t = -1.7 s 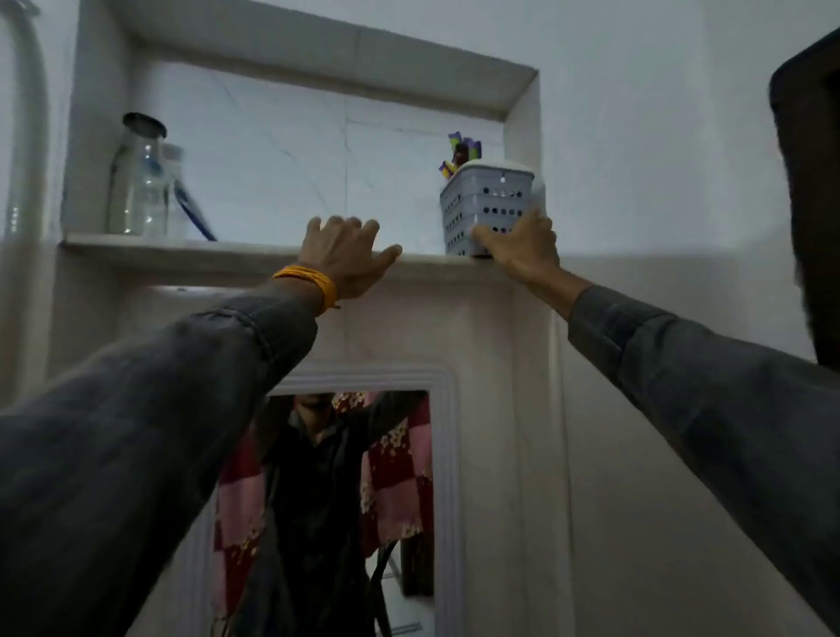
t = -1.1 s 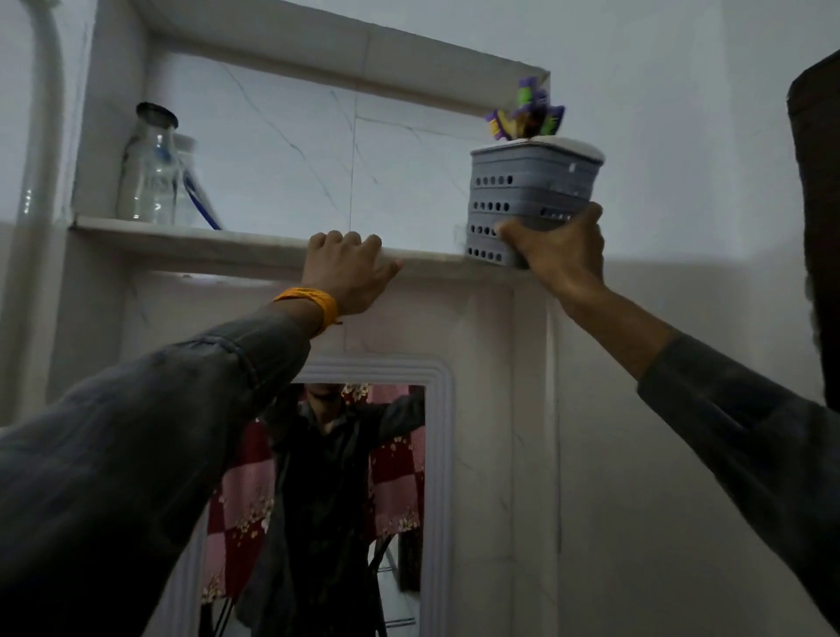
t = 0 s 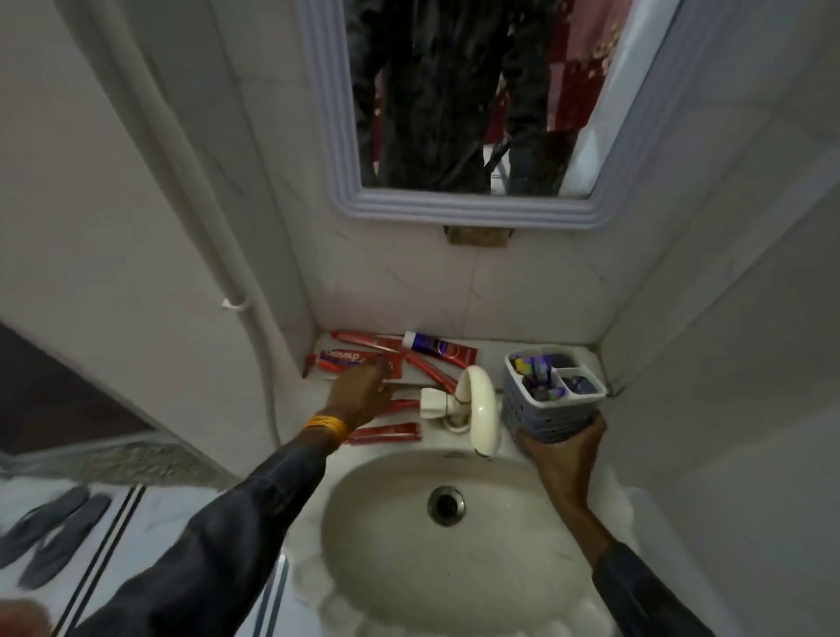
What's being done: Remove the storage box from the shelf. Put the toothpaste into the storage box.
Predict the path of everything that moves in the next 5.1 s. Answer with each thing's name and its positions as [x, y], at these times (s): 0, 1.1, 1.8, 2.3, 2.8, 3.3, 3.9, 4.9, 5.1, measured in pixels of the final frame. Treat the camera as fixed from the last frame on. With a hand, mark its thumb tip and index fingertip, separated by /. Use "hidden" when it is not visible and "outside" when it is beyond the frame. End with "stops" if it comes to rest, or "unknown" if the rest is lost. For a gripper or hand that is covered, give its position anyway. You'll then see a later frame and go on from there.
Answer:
red and purple Colgate toothpaste tube: [440, 348] [460, 327] [462, 337] [534, 333] [543, 373] [529, 376] stops
slim red toothpaste tube: [429, 370] [429, 370] [429, 370] [429, 370] hidden hidden [444, 373] [534, 374] [534, 374]
left hand: [393, 386]/[390, 372] [454, 341]/[445, 324] [462, 343]/[455, 331] [540, 329]/[533, 319] [539, 375]/[539, 372] [520, 364]/[531, 362] [450, 381]/[439, 367] [475, 353]/[474, 345] [371, 367]/[369, 347]

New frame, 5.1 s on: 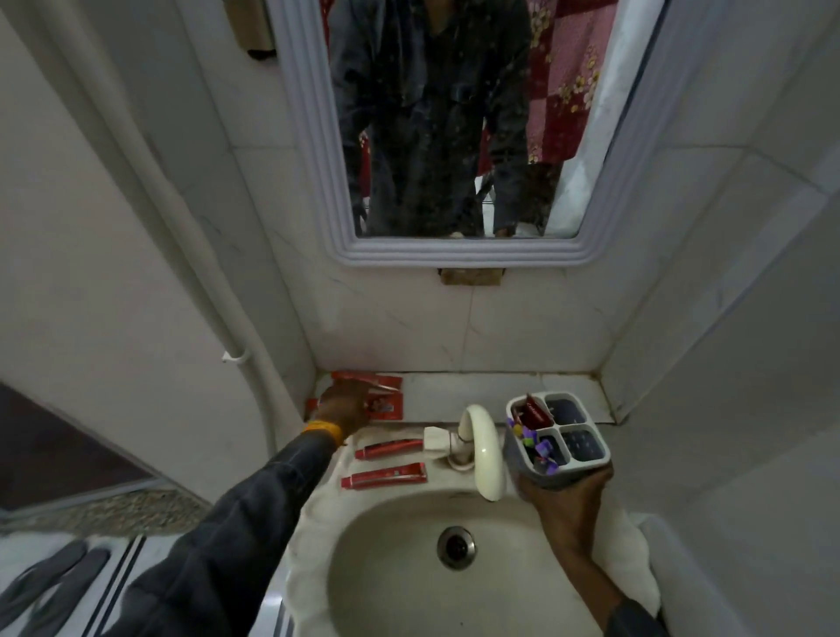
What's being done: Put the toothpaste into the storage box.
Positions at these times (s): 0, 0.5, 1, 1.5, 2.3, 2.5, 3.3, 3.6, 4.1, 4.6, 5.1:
large red Closeup toothpaste tube: [365, 406] [405, 362] [579, 392] [577, 405] stops
small red toothpaste tube: [369, 380] [369, 380] [369, 380] [369, 380] [503, 332] [562, 362] [561, 413] [561, 413] [561, 413] hidden hidden
small red toothpaste tube: [386, 475] [386, 475] [386, 475] [386, 475] [386, 475] [386, 475] [386, 475] [417, 474] [519, 361] [594, 452] [585, 453]
left hand: [373, 409]/[370, 387] [415, 366]/[398, 368] [578, 402]/[565, 385] [535, 370]/[524, 385] [514, 347]/[506, 336] [570, 378]/[562, 364] [433, 399]/[424, 399] [414, 477]/[411, 461] [509, 350]/[504, 341] [586, 461]/[585, 448] [405, 446]/[390, 442]
right hand: [510, 480]/[579, 442] [508, 476]/[579, 440] [513, 481]/[580, 439] [514, 480]/[577, 442] [514, 475]/[583, 446] [512, 480]/[578, 440] [514, 489]/[579, 447] [516, 488]/[582, 445] [513, 487]/[579, 447] [517, 466]/[558, 452] [511, 486]/[561, 452]

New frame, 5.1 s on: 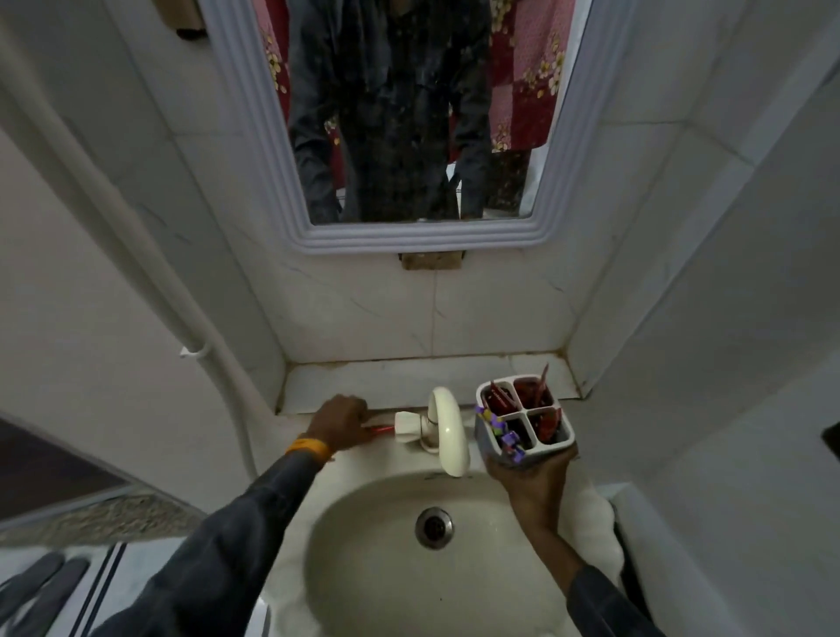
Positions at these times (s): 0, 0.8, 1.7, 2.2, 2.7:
gray perforated storage box: [524, 422] [525, 432] [533, 430] [552, 375] [555, 348]
small red toothpaste tube: [369, 432] [544, 376] [555, 418] [582, 354] [582, 354]
left hand: [376, 432]/[362, 429] [548, 389]/[539, 375] [543, 406]/[542, 403] [479, 327]/[466, 295] [497, 336]/[491, 301]
right hand: [480, 464]/[528, 428] [484, 461]/[533, 422] [483, 452]/[531, 428] [511, 408]/[580, 378] [519, 381]/[582, 358]

